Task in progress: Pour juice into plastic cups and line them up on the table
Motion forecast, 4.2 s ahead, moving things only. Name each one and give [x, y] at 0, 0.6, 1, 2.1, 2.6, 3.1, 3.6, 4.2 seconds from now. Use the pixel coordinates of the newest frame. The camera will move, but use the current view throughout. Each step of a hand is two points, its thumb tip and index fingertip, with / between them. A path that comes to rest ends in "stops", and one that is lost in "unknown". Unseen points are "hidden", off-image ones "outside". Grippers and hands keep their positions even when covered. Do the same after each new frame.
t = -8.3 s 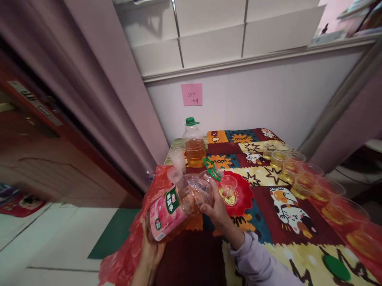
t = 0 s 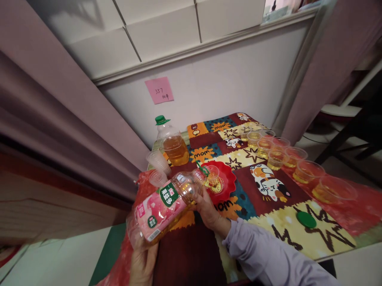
juice bottle with pink label: [167, 207] [167, 207] [168, 207] [174, 200] [169, 203] [170, 205] [169, 205] [165, 208]
clear plastic cup: [213, 178] [213, 178] [213, 178] [213, 178] [211, 179] [213, 178] [211, 177] [274, 162]
right hand: [191, 193]/[192, 182] [191, 194]/[192, 181] [190, 195]/[192, 181] [178, 205]/[189, 177] [204, 183]/[205, 167] [209, 179]/[211, 166] [209, 179]/[210, 168] [266, 172]/[267, 161]

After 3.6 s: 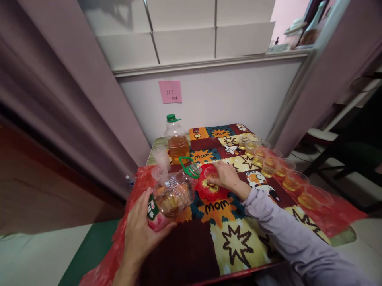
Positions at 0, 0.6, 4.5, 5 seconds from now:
clear plastic cup: [211, 177] [269, 168] [279, 181] [279, 181]
left hand: [170, 216]/[149, 190] [169, 215]/[146, 188] [172, 229]/[147, 197] [172, 229]/[147, 196]
right hand: [209, 179]/[211, 168] [262, 176]/[263, 167] unknown

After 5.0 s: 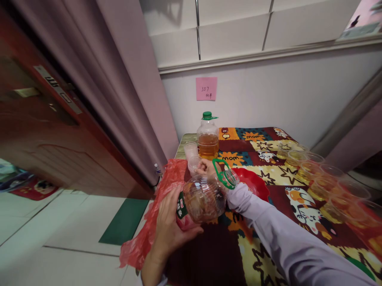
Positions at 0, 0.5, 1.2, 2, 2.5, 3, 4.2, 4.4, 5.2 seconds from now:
clear plastic cup: hidden [194, 167] [244, 182] stops
left hand: [198, 224]/[180, 188] [199, 225]/[180, 188] [200, 219]/[181, 184] [198, 215]/[181, 182] [198, 216]/[183, 181] [152, 199]/[158, 190] [155, 199]/[166, 196] [159, 197]/[165, 195] [162, 193]/[168, 190]

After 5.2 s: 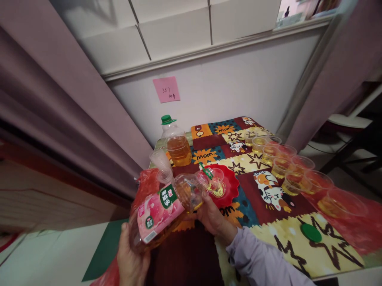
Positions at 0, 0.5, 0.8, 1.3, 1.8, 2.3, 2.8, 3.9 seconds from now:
left hand: [125, 219]/[137, 212] [131, 216]/[137, 208] [131, 215]/[138, 207] [131, 214]/[138, 207] [133, 211]/[139, 205] [134, 209]/[141, 205] [135, 208]/[142, 204] [135, 207]/[142, 201]

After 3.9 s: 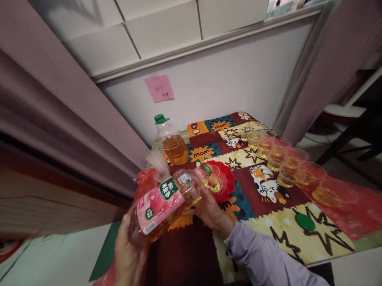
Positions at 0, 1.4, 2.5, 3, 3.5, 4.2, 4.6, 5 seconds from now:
left hand: [131, 208]/[138, 202] [131, 209]/[138, 205] [131, 208]/[139, 205] [131, 213]/[139, 206] [138, 219]/[135, 210] [169, 219]/[146, 197] [168, 221]/[140, 201] [167, 221]/[139, 201]
right hand: [200, 184]/[186, 182] [200, 184]/[186, 183] [200, 184]/[186, 183] [199, 186]/[189, 180] [187, 198]/[186, 179] [205, 181]/[205, 167] [209, 178]/[214, 165] [208, 175]/[214, 164]

